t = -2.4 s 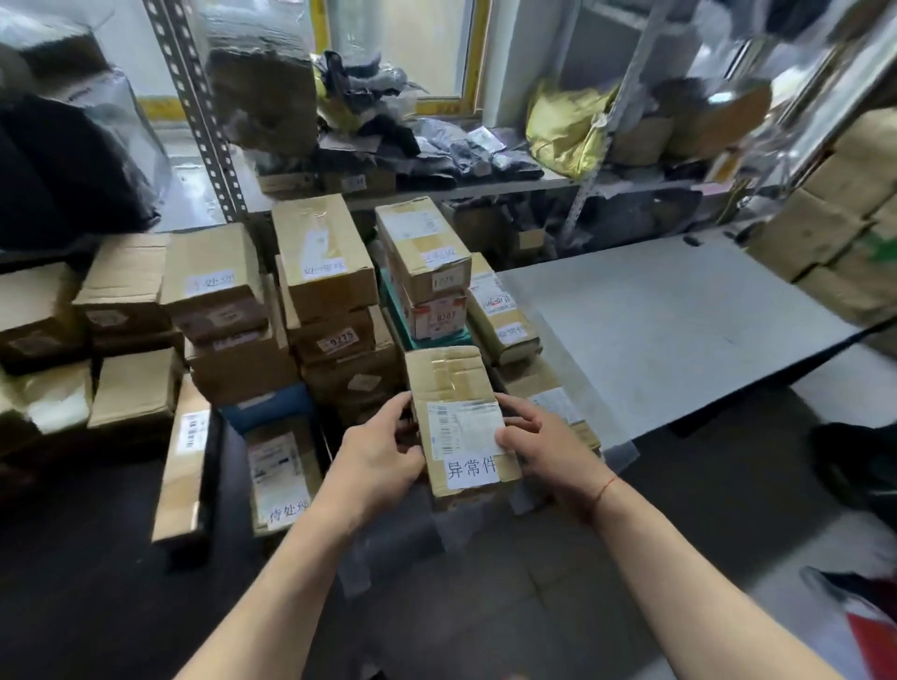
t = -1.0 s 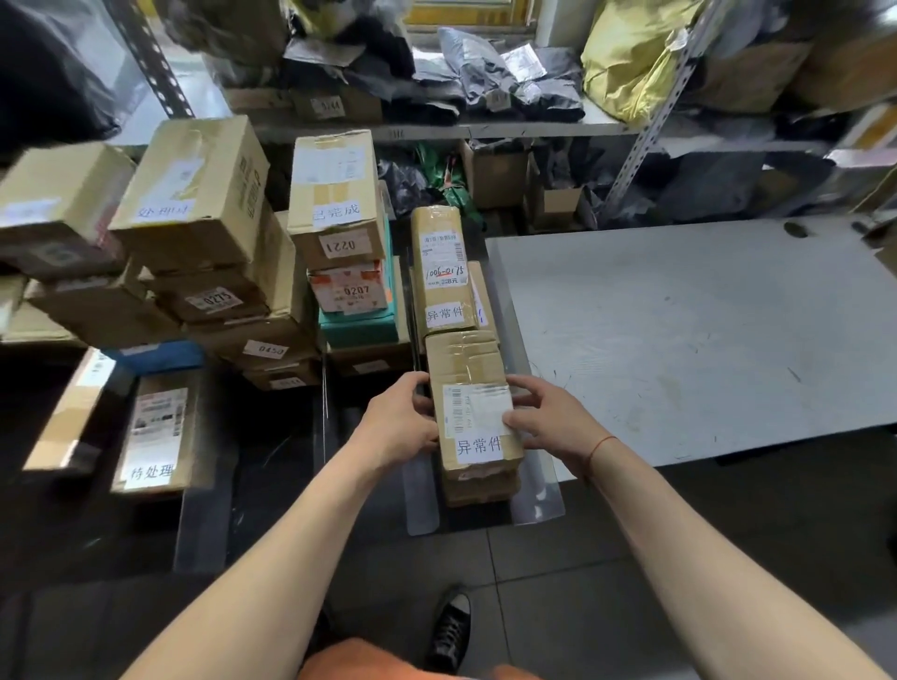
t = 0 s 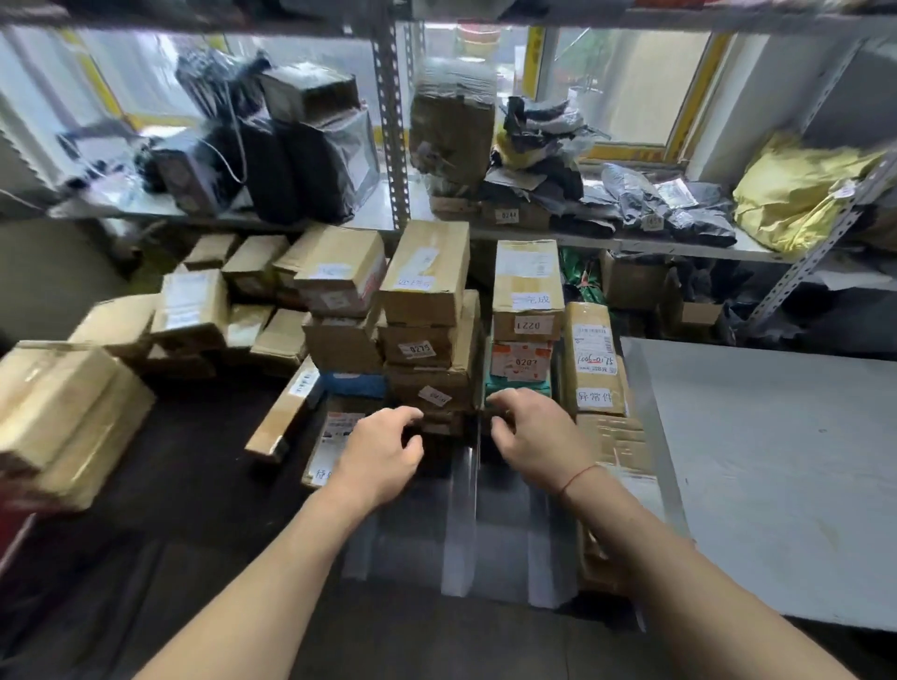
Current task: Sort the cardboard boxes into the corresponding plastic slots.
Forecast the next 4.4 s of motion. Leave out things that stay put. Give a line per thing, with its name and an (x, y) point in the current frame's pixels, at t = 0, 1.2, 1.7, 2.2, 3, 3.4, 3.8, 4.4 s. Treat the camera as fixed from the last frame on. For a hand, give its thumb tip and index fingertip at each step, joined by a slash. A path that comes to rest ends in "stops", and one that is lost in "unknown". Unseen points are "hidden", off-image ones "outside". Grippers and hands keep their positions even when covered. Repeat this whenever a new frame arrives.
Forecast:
flat cardboard box labeled 待处理 with a '20' shipping label: (189, 307) (189, 307) (185, 301) (189, 298) (164, 283) (177, 295) (217, 358) (313, 435)
left hand: (416, 436)/(418, 411) (101, 317)/(98, 300) (148, 296)/(147, 292) (153, 295)/(159, 294) (110, 282)/(115, 269) (126, 292)/(138, 260) (163, 356)/(186, 319) (269, 438)/(289, 397)
right hand: (495, 416)/(489, 399) (167, 310)/(180, 299) (174, 280)/(191, 287) (176, 285)/(202, 285) (166, 265)/(185, 267) (168, 287)/(207, 279) (232, 364)/(242, 346) (336, 443)/(341, 424)

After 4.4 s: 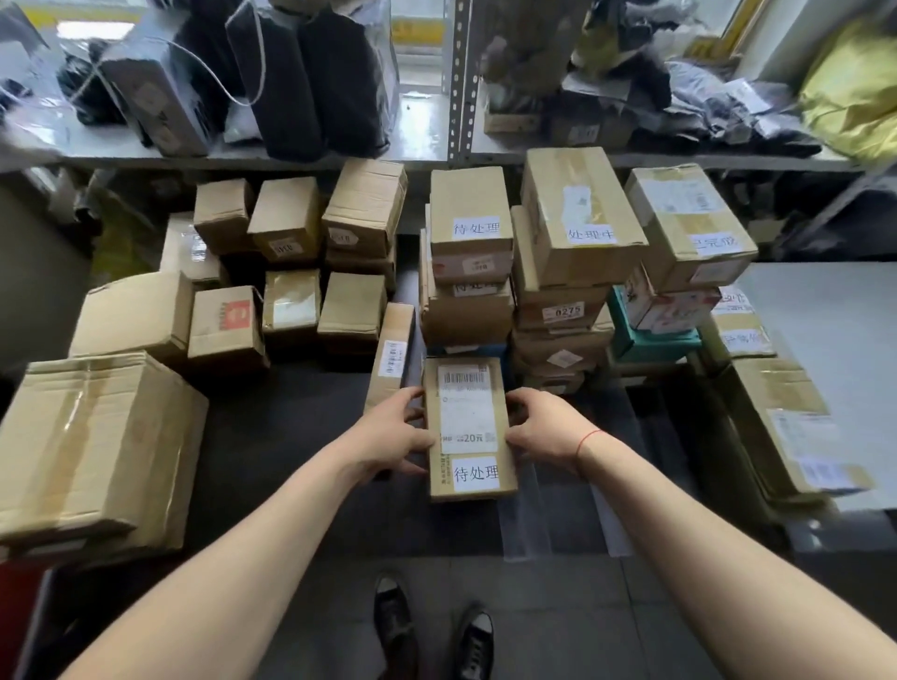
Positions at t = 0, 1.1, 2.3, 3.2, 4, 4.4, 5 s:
wide cardboard box labeled 异常件 with a tilted shipping label: (77, 442) (77, 442) (61, 454) (86, 376) (115, 333) (114, 350) (173, 360)
left hand: (440, 443)/(428, 388) (431, 410)/(425, 389) (9, 421)/outside outside (13, 332)/(65, 339) outside/(22, 335) (50, 356)/(79, 324)
right hand: (516, 436)/(499, 410) (501, 408)/(500, 390) (94, 424)/(134, 384) outside/(124, 323) (150, 309)/(156, 293) (147, 354)/(155, 315) (212, 384)/(195, 339)

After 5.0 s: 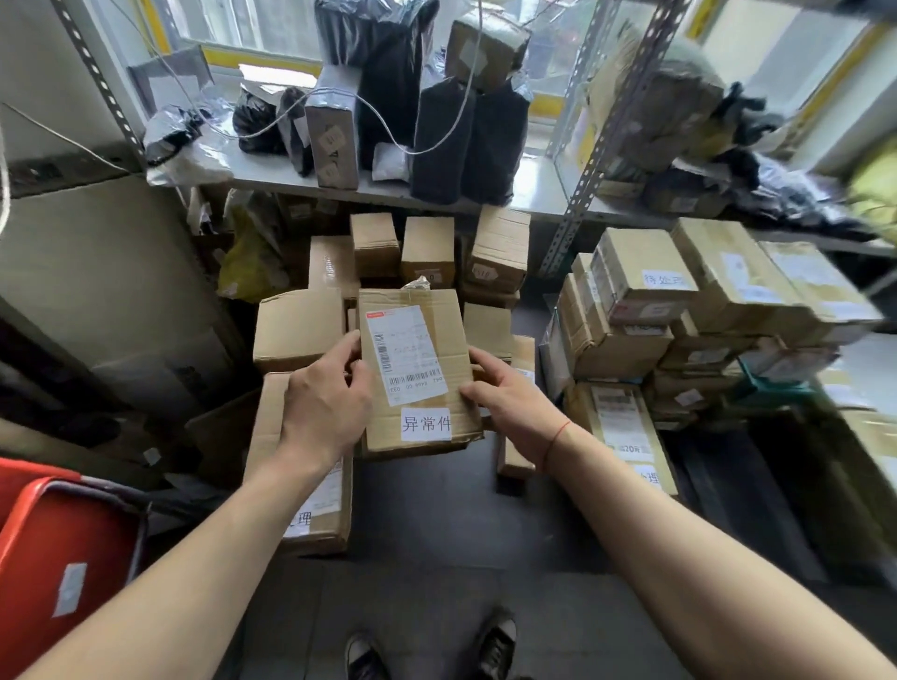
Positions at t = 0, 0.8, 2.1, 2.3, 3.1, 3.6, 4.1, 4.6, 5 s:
wide cardboard box labeled 异常件 with a tilted shipping label: (416, 369) (695, 468) outside outside outside outside (882, 350) stops
left hand: (358, 356)/(369, 331) (662, 447)/(658, 420) outside outside outside outside outside/(892, 353) outside/(890, 349) outside
right hand: (464, 392)/(447, 353) (767, 494)/(734, 437) outside outside outside outside outside outside outside

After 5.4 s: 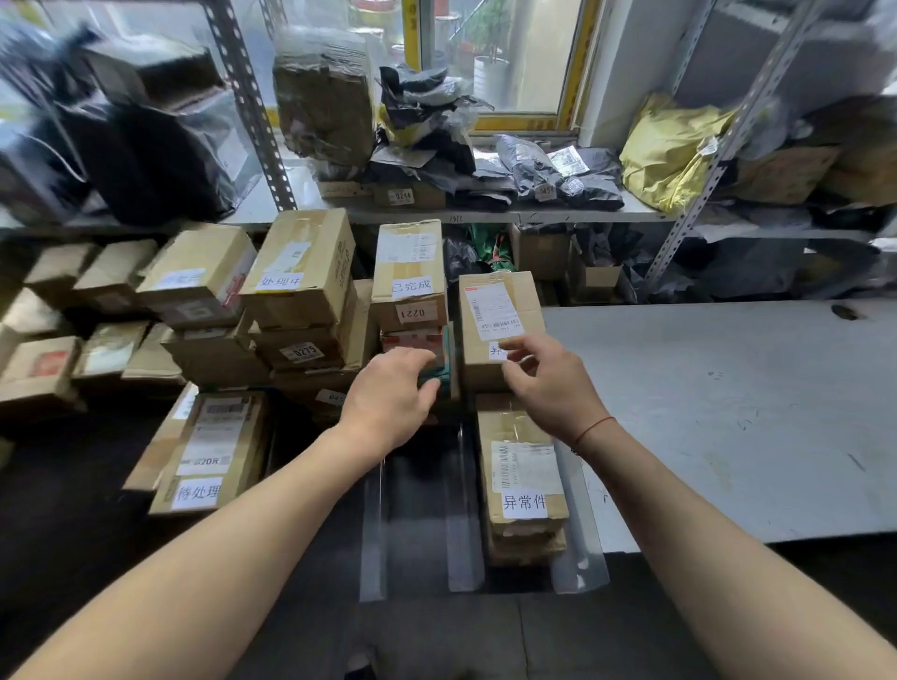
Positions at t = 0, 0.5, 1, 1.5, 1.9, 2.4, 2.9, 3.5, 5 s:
left hand: (435, 378)/(431, 351) (170, 433)/(169, 399) outside outside outside outside outside outside outside
right hand: (507, 360)/(503, 342) (264, 416)/(264, 396) (72, 433)/(75, 413) (39, 372)/(47, 362) outside/(14, 346) outside outside outside outside/(8, 259)

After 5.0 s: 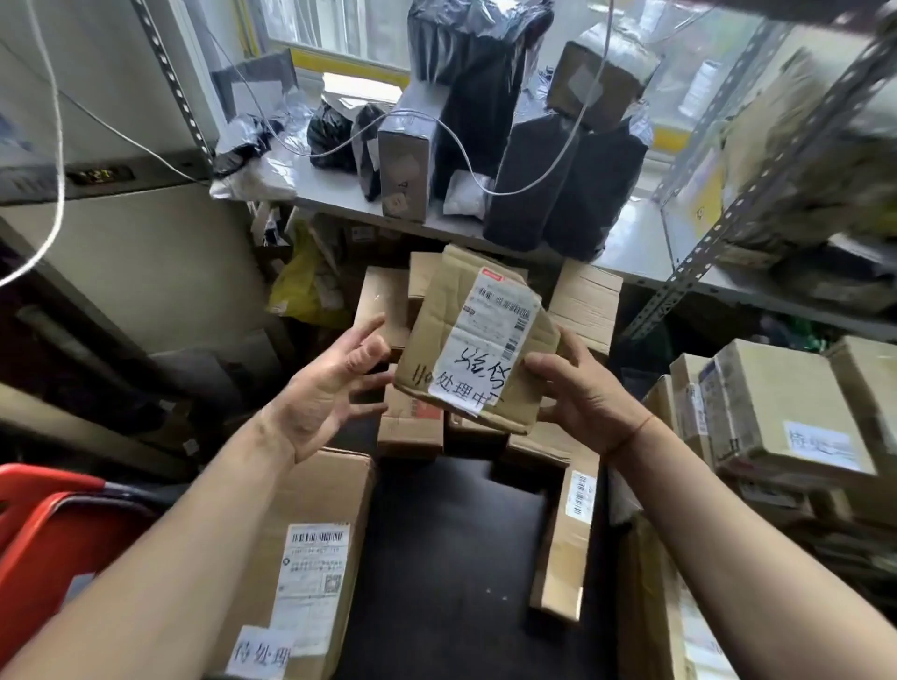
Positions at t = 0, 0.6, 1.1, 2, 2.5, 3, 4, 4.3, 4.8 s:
squarish dented cardboard box with handwriting, labeled 处理中: (476, 341) (474, 376) (513, 415) outside outside (861, 674) (807, 662) (814, 658) (814, 658)
left hand: (388, 344)/(388, 318) (426, 392)/(420, 362) (451, 413)/(477, 406) outside/(807, 673) outside outside/(830, 666) (807, 659)/(784, 660) (856, 628)/(785, 650) outside/(867, 666)
right hand: (523, 363)/(530, 324) (535, 391)/(529, 385) (590, 449)/(579, 426) outside outside outside outside outside outside

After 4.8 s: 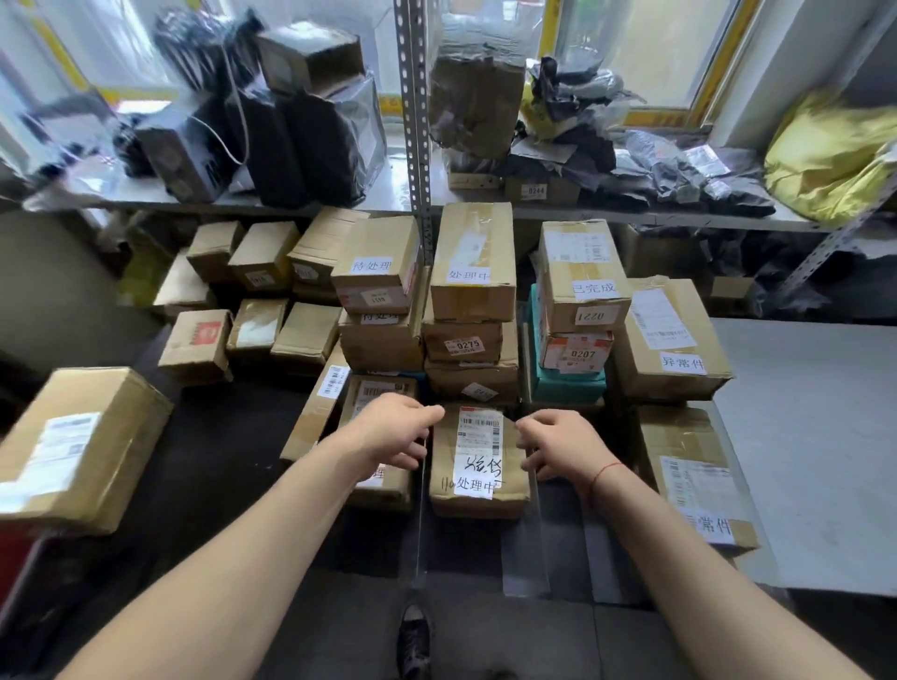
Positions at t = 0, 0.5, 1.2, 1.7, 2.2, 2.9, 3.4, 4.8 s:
small cardboard box with a red print, labeled 处理中: (198, 345) (198, 345) (198, 345) (198, 345) (200, 340) (140, 285) (180, 304) (216, 355)
left hand: (438, 406)/(430, 413) (281, 436)/(287, 435) (139, 392)/(143, 377) (149, 333)/(143, 317) (183, 340)/(182, 341) (118, 279)/(145, 292) (129, 291)/(164, 308) (157, 360)/(183, 343)
right hand: (523, 424)/(515, 429) (385, 427)/(379, 426) (231, 416)/(230, 407) (186, 360)/(203, 351) (202, 353)/(205, 362) (103, 293)/(175, 287) (168, 284)/(181, 301) (231, 360)/(254, 337)

